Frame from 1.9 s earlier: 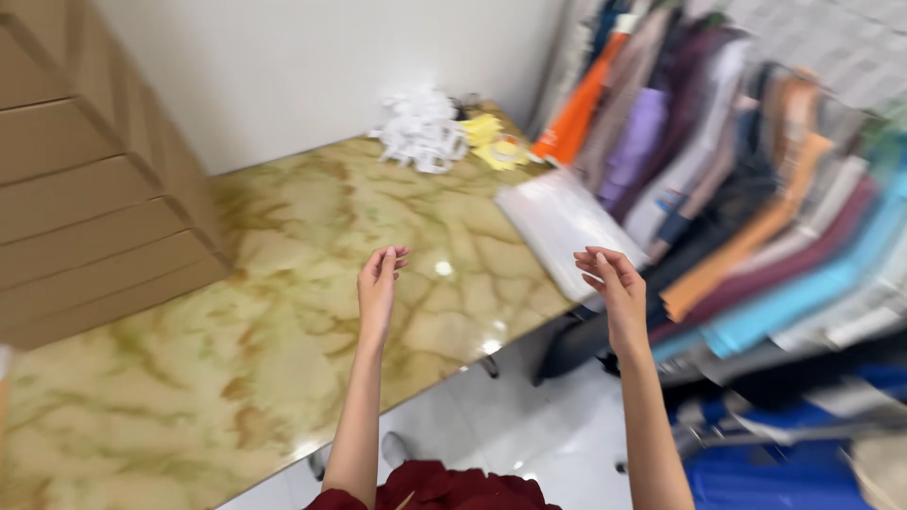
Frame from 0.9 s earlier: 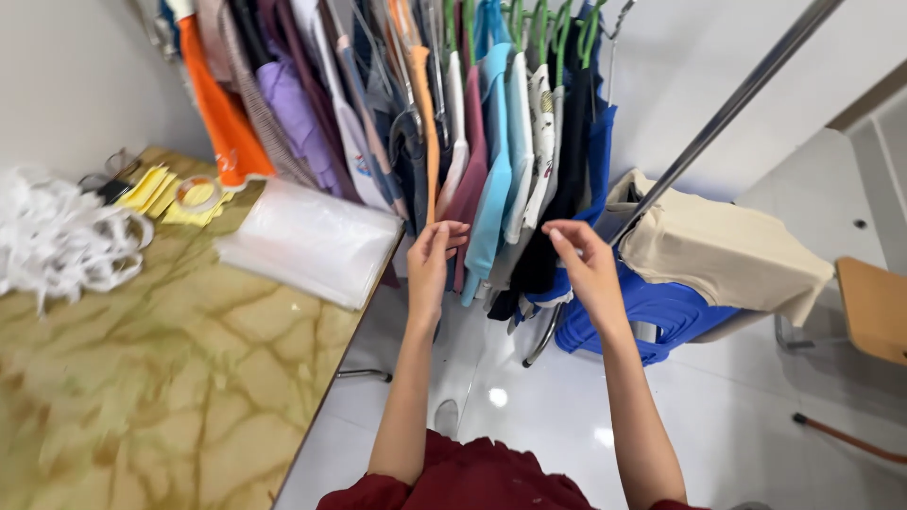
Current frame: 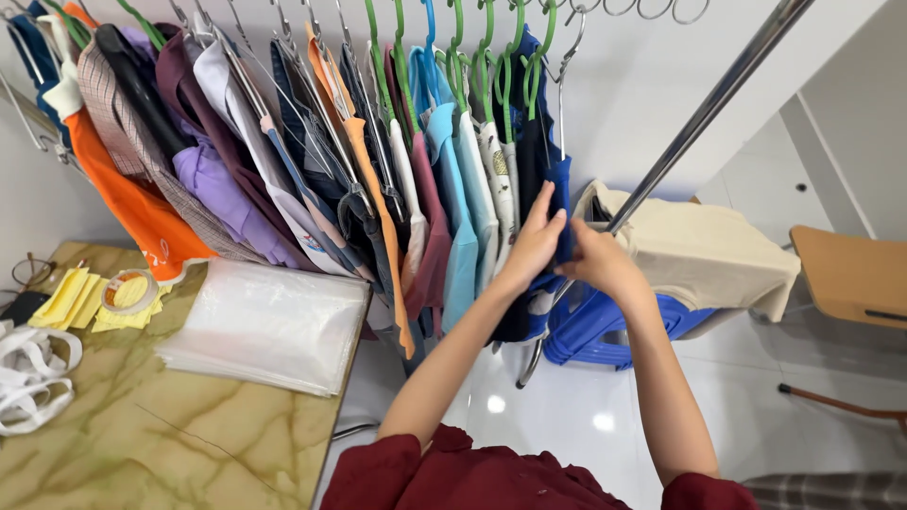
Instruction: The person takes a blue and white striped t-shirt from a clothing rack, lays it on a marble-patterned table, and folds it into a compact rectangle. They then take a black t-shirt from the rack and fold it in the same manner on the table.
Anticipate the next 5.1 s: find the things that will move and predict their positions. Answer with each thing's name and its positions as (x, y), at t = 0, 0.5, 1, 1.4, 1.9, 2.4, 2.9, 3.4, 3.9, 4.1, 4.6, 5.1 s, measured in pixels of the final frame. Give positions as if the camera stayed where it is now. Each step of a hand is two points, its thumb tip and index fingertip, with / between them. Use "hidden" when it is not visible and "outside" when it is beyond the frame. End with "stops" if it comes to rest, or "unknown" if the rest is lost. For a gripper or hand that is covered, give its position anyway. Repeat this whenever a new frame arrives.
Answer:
blue and white striped t-shirt: (550, 262) (567, 259) (578, 290) (589, 346) (613, 409) (542, 489) outside outside outside outside outside outside
left hand: (562, 211)/(551, 181) (601, 210)/(578, 202) (598, 256)/(596, 258) (606, 287)/(588, 312) (599, 335)/(575, 361) (551, 420)/(525, 398) outside outside outside outside outside outside
right hand: (557, 277)/(565, 229) (575, 264)/(591, 253) (581, 305)/(579, 293) (624, 322)/(607, 316) (659, 317)/(647, 325) (546, 435)/(541, 411) outside outside (451, 475)/(451, 474) (454, 474)/(450, 473) (466, 508)/(467, 504) outside

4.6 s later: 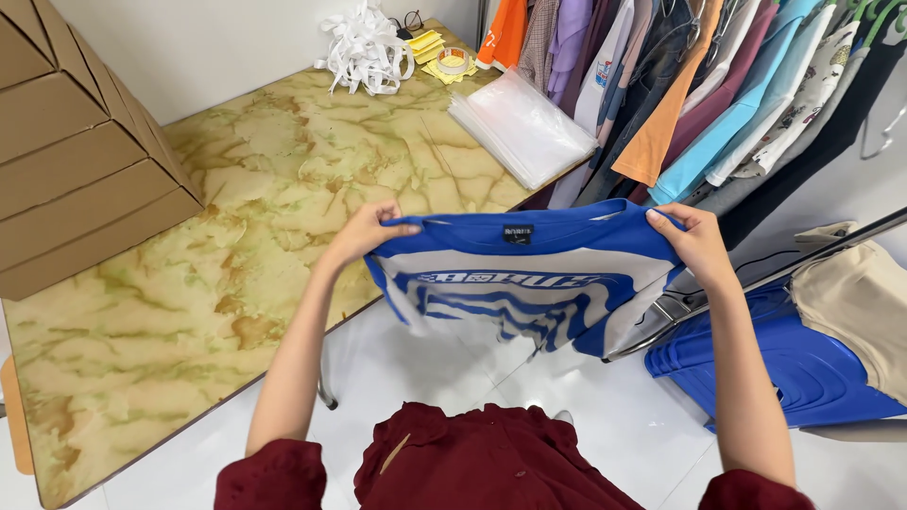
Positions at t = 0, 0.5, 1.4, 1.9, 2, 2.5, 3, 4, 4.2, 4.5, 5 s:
blue and white striped t-shirt: (513, 280) (497, 310) (520, 301) (528, 314) (518, 316) (464, 294) (443, 269) (375, 236) (375, 222) (368, 208) (365, 210)
left hand: (418, 231)/(395, 226) (410, 236)/(399, 233) (526, 218)/(550, 247) (530, 304)/(537, 206) (531, 292)/(531, 254) (505, 236)/(495, 230) (423, 210)/(404, 208) (300, 202)/(287, 203) (296, 183)/(283, 185) (288, 159)/(275, 158) (289, 172)/(268, 152)
right hand: (644, 212)/(642, 215) (628, 244)/(621, 246) (527, 254)/(528, 236) (555, 282)/(527, 265) (553, 277)/(526, 257) (522, 280)/(523, 256) (533, 238)/(530, 229) (424, 166)/(440, 160) (408, 152)/(418, 146) (387, 132)/(399, 126) (392, 134)/(385, 119)

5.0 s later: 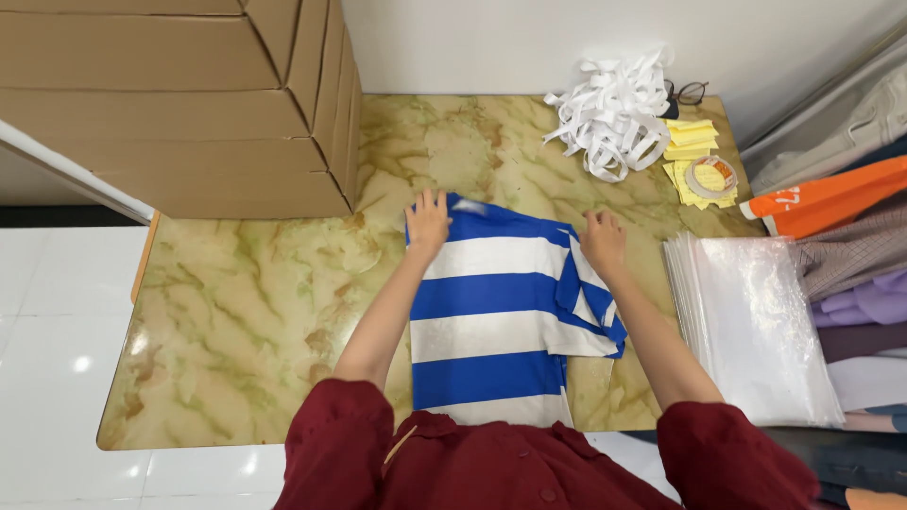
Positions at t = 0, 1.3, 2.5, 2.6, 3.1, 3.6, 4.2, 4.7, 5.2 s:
blue and white striped t-shirt: (499, 305) (497, 304) (497, 304) (496, 303) (493, 303) (495, 301) (502, 300) (499, 295) (482, 293)
left hand: (450, 221)/(442, 191) (485, 260)/(462, 232) (486, 261)/(462, 232) (486, 261)/(462, 232) (486, 262)/(462, 233) (509, 240)/(507, 228) (559, 219)/(555, 212) (577, 267)/(573, 248) (442, 237)/(447, 240)
right hand: (581, 234)/(585, 214) (634, 277)/(652, 287) (579, 299)/(598, 271) (561, 312)/(574, 275) (648, 255)/(649, 258) (628, 270)/(644, 280) (662, 246)/(663, 253) (626, 269)/(662, 277) (467, 250)/(487, 235)

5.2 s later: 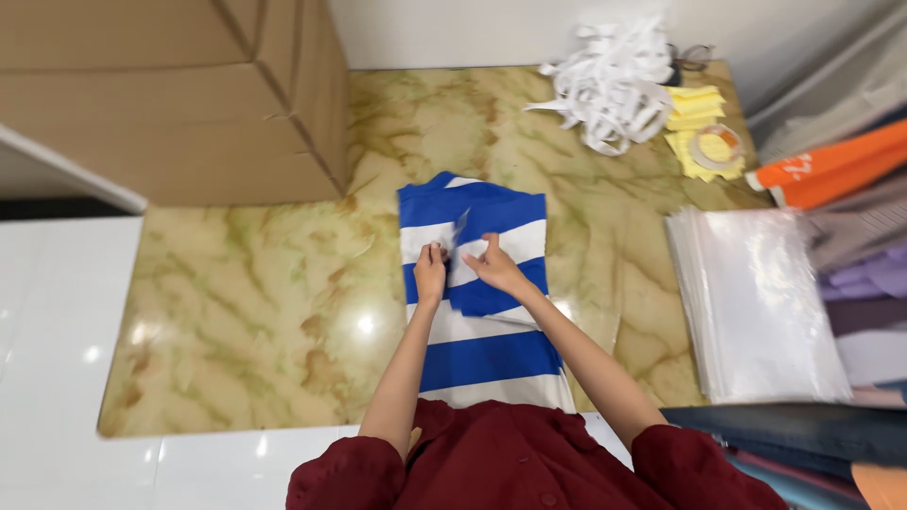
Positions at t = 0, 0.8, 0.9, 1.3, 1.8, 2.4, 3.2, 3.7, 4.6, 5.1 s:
blue and white striped t-shirt: (479, 300) (469, 316) (470, 315) (468, 338) (466, 338) (468, 334) (471, 330) (476, 336) stops
left hand: (435, 241)/(441, 243) (408, 231)/(399, 223) (407, 243)/(406, 224) (395, 262)/(398, 255) (408, 281)/(395, 263) (422, 279)/(422, 262) (423, 289)/(429, 249) (426, 267)/(428, 243) (468, 259)/(468, 254) (460, 263)/(464, 259)
right hand: (461, 257)/(482, 238) (524, 236)/(529, 226) (528, 241)/(531, 230) (547, 259)/(535, 254) (517, 270)/(536, 262) (515, 278)/(506, 253) (511, 292)/(505, 257) (518, 270)/(505, 244) (500, 279)/(492, 243) (491, 264)/(483, 252)

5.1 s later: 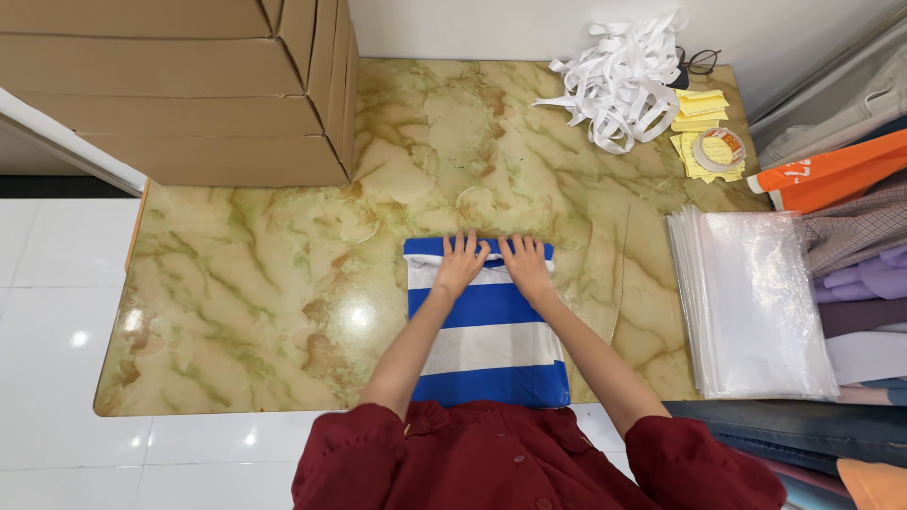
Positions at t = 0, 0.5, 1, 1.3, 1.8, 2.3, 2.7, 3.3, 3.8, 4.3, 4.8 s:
left hand: (477, 245)/(481, 241) (489, 268)/(474, 235) (486, 274)/(474, 246) (467, 283)/(470, 245) (467, 281)/(476, 248) (453, 279)/(463, 251) (446, 268)/(448, 261) (459, 263)/(471, 249) (458, 270)/(462, 263) (459, 277)/(460, 266) (469, 290)/(475, 256)
right hand: (506, 248)/(499, 236) (504, 247)/(491, 241) (505, 276)/(506, 245) (510, 263)/(505, 247) (511, 274)/(508, 250) (521, 284)/(509, 251) (516, 295)/(508, 255) (517, 287)/(509, 252) (519, 296)/(509, 257) (507, 300)/(501, 263) (503, 296)/(497, 256)

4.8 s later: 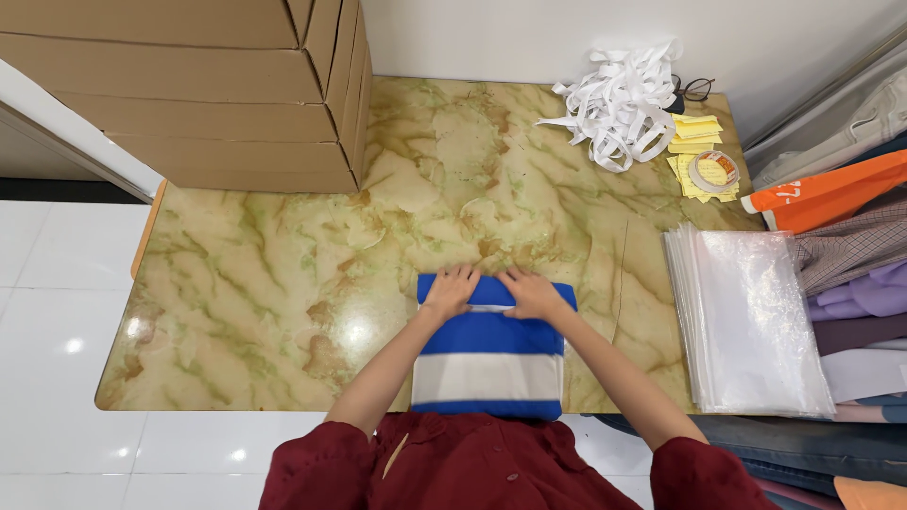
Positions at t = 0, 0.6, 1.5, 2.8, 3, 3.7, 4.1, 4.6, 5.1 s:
left hand: (469, 307)/(476, 274) (462, 277)/(468, 271) (480, 312)/(481, 281) (478, 318)/(483, 279) (466, 298)/(473, 271) (444, 290)/(413, 256) (428, 291)/(391, 252) (460, 288)/(470, 256) (458, 296)/(466, 261)
right hand: (502, 315)/(497, 275) (517, 311)/(509, 272) (498, 315)/(495, 281) (499, 309)/(496, 280) (502, 305)/(496, 270) (514, 293)/(507, 266) (500, 293)/(504, 263) (511, 298)/(508, 266) (514, 307)/(513, 272)

